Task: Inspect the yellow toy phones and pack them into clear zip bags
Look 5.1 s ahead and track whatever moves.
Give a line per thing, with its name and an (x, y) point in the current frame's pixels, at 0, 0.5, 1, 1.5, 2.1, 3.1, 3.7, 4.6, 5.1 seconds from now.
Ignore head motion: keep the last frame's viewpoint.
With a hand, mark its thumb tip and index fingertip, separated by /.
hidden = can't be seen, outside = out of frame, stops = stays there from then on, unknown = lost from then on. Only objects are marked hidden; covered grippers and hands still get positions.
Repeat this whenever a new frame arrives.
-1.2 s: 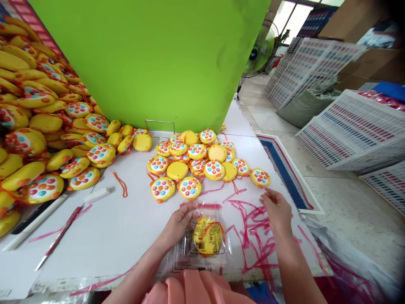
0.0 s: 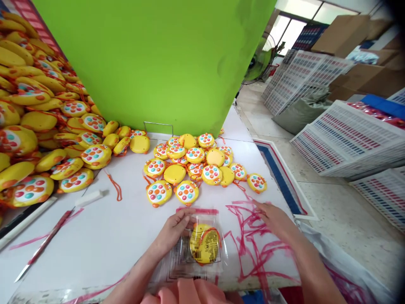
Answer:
yellow toy phone: (257, 182) (257, 182) (257, 182) (257, 182) (257, 182) (257, 182) (258, 184) (217, 219) (206, 221)
left hand: (193, 216)/(196, 213) (196, 219)/(197, 219) (196, 219)/(196, 219) (194, 223)/(198, 220) (191, 219)/(194, 224) (196, 221)/(196, 215) (200, 226)/(202, 224) (202, 227)/(208, 221) (199, 219)/(203, 218)
right hand: (261, 210)/(253, 201) (254, 204)/(250, 203) (221, 215)/(218, 217) (229, 222)/(225, 221) (220, 221)/(222, 229) unknown

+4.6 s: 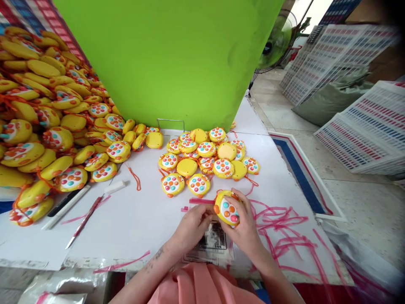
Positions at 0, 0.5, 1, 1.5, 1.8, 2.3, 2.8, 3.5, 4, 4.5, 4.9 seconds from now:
yellow toy phone: (228, 209) (216, 209) (216, 209) (205, 224) (203, 225) (202, 226) (212, 223) (205, 217) (201, 229) stops
red craft knife: (85, 220) (85, 220) (85, 220) (85, 220) (90, 213) (194, 220) (223, 202) (235, 206) (235, 198) (225, 209) (214, 218)
left hand: (213, 216)/(219, 212) (210, 209)/(214, 209) (200, 204)/(212, 210) (160, 209)/(164, 207) (88, 219)/(77, 225) (185, 220)/(184, 221) (201, 237)/(200, 218) (203, 215)/(202, 210) (197, 219)/(203, 213) (210, 229)/(206, 214) (211, 229)/(207, 216)
right hand: (225, 215)/(225, 198) (214, 217)/(213, 199) (217, 218)/(215, 199) (208, 229)/(210, 209) (210, 224)/(211, 207) (210, 225)/(202, 212) (227, 212)/(223, 209) (230, 217)/(226, 212) (237, 213)/(228, 202) (227, 212)/(221, 206) (217, 218)/(214, 220)

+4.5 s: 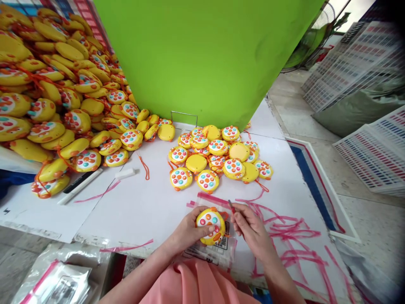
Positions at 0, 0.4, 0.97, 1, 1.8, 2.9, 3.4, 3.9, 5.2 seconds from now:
yellow toy phone: (210, 226) (211, 228) (211, 229) (211, 229) (212, 230) (212, 231) (211, 230) (216, 236) (245, 205)
red craft knife: (234, 210) (220, 217) hidden hidden hidden hidden hidden hidden (99, 194)
left hand: (216, 227)/(212, 212) (216, 228)/(213, 214) (214, 230)/(214, 218) (214, 230)/(214, 218) (214, 231)/(214, 217) (214, 232)/(214, 218) (214, 232)/(214, 218) (226, 235)/(228, 224) (215, 228)/(216, 220)
right hand: (235, 213)/(229, 207) (223, 218)/(219, 219) (220, 218)/(219, 221) (219, 218)/(219, 221) (219, 219)/(220, 223) (220, 220)/(220, 223) (220, 218)/(221, 221) (217, 223)/(213, 223) (253, 203)/(257, 190)

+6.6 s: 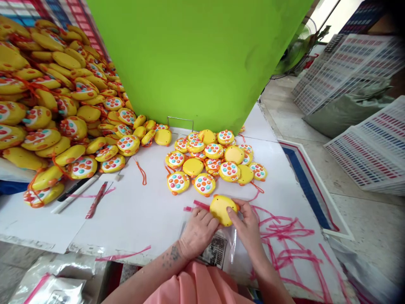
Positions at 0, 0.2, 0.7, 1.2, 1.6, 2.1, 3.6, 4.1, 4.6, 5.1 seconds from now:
yellow toy phone: (223, 210) (216, 229) (214, 247) (213, 240) (213, 246) (214, 247) (210, 239) (209, 235) (212, 243) (215, 235)
clear plastic bag: (216, 243) (214, 242) (214, 240) (213, 235) (213, 243) (215, 243) (209, 234) (210, 234) (212, 240) (215, 234)
left hand: (220, 227)/(217, 227) (218, 224)/(220, 221) (219, 222)/(218, 221) (207, 213)/(210, 217) (210, 220)/(218, 214) (211, 220)/(219, 216) (200, 215)/(202, 215) (196, 209)/(202, 206) (192, 219)/(191, 223) (203, 215)/(199, 208)
right hand: (229, 209)/(231, 202) (224, 216)/(219, 213) (232, 213)/(228, 203) (232, 213)/(229, 202) (215, 216)/(208, 201) (227, 204)/(226, 202) (222, 214)/(220, 205) (232, 214)/(229, 200) (239, 222)/(236, 222) (234, 219)/(233, 232)

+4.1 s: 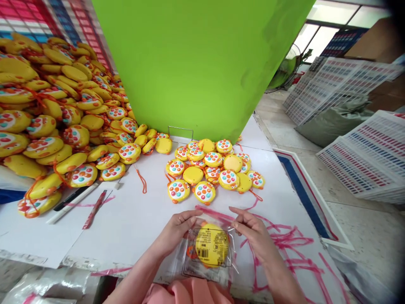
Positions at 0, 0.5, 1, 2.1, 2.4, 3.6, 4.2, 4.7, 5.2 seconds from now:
yellow toy phone: (211, 245) (215, 252) (218, 245) hidden hidden hidden hidden hidden hidden
yellow toy phone: (204, 193) (204, 193) (204, 193) (204, 197) (236, 199) (214, 230) (207, 247) (216, 248) (216, 253)
clear plastic bag: hidden hidden hidden (213, 252) (214, 248) (214, 242) (208, 240) (216, 240) (216, 247)
left hand: (198, 218)/(203, 215) (194, 228)/(194, 232) (206, 223)/(201, 217) (206, 228)/(211, 226) (213, 230)/(214, 212) (213, 223)/(215, 224) (198, 219)/(192, 203) (207, 218)/(207, 222) (212, 226)/(220, 223)
right hand: (234, 223)/(230, 209) (240, 230)/(237, 231) (235, 228)/(234, 241) (202, 205)/(199, 191) (235, 205)/(233, 191) (228, 216)/(225, 210) (230, 222)/(228, 210) (234, 221)/(233, 208) (223, 212)/(222, 206)

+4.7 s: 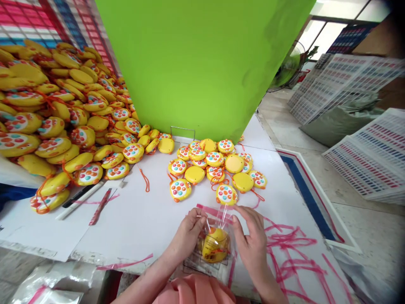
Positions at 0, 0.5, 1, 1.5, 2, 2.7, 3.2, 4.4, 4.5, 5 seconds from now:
clear plastic bag: (216, 237) (216, 245) (215, 240) (215, 239) (213, 244) (214, 247) (212, 242) hidden hidden hidden
yellow toy phone: (227, 195) (227, 195) (227, 195) (227, 195) (227, 195) (227, 195) (227, 195) (222, 199) (223, 200) (240, 220)
left hand: (207, 216)/(207, 220) (213, 224)/(220, 221) (205, 214)/(207, 214) (206, 215)/(206, 218) (200, 215)/(204, 208) (199, 221)/(206, 222) (200, 220)/(188, 228) (213, 229)/(214, 226) (213, 230)/(216, 229) (218, 230)/(220, 217)
right hand: (235, 219)/(233, 206) (224, 211)/(223, 205) (293, 211)/(301, 209) (231, 225)/(226, 219) (234, 224)/(229, 212) (235, 226)/(230, 217) (239, 215)/(232, 218) (220, 207)/(214, 191) (226, 210)/(218, 189) (246, 226)/(241, 207)

